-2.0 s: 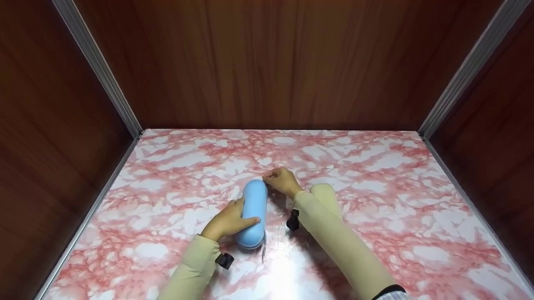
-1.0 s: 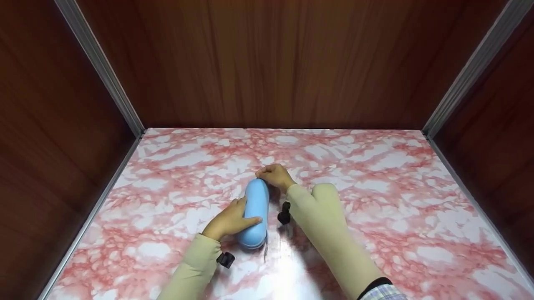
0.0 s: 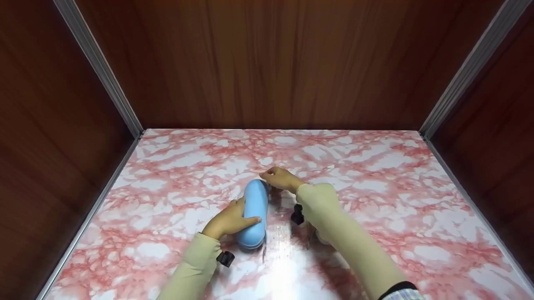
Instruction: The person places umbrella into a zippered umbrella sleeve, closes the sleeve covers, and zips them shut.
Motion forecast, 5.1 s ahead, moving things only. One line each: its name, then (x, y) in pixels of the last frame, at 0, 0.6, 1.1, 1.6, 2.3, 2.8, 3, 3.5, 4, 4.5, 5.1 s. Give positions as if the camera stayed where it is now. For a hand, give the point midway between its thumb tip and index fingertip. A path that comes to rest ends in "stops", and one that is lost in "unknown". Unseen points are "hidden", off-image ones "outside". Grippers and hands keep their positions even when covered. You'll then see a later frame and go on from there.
left hand: (259, 203) (260, 203) (261, 203) (257, 203) (260, 180) (267, 176) (266, 175) (260, 176) (258, 175) (255, 176) (252, 178)

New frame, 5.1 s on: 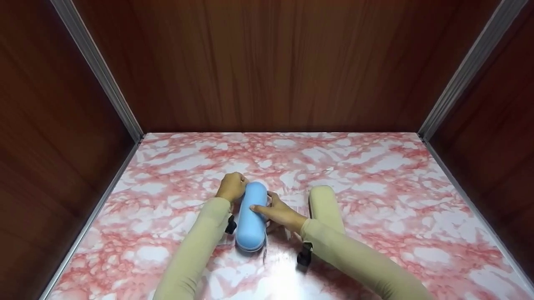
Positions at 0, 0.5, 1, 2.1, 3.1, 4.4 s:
left hand: (252, 180) (249, 184) (248, 186) (247, 192) (247, 195) (243, 207)

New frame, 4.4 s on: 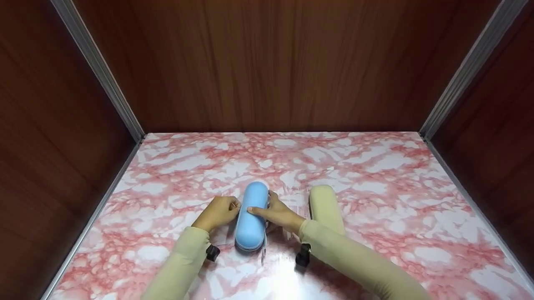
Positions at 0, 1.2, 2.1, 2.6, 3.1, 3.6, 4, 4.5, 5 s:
left hand: (243, 206) (240, 221) (238, 230) (237, 238) (238, 245) (242, 251) (240, 246) (247, 216) (256, 208)

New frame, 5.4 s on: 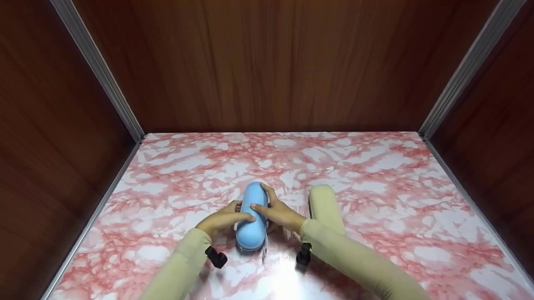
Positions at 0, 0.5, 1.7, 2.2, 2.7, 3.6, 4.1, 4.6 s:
right hand: (261, 191) (263, 192) (251, 246) (246, 241) (245, 243) (247, 247) (248, 246) (252, 247)

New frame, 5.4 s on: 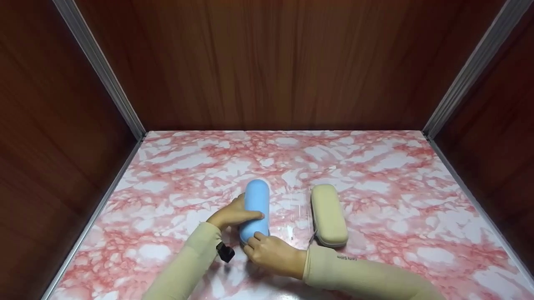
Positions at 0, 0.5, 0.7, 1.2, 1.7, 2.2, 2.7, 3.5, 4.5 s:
right hand: (258, 245) (269, 243) (269, 243) (274, 238) (278, 232) (278, 230) (291, 220) (319, 204) (347, 199)

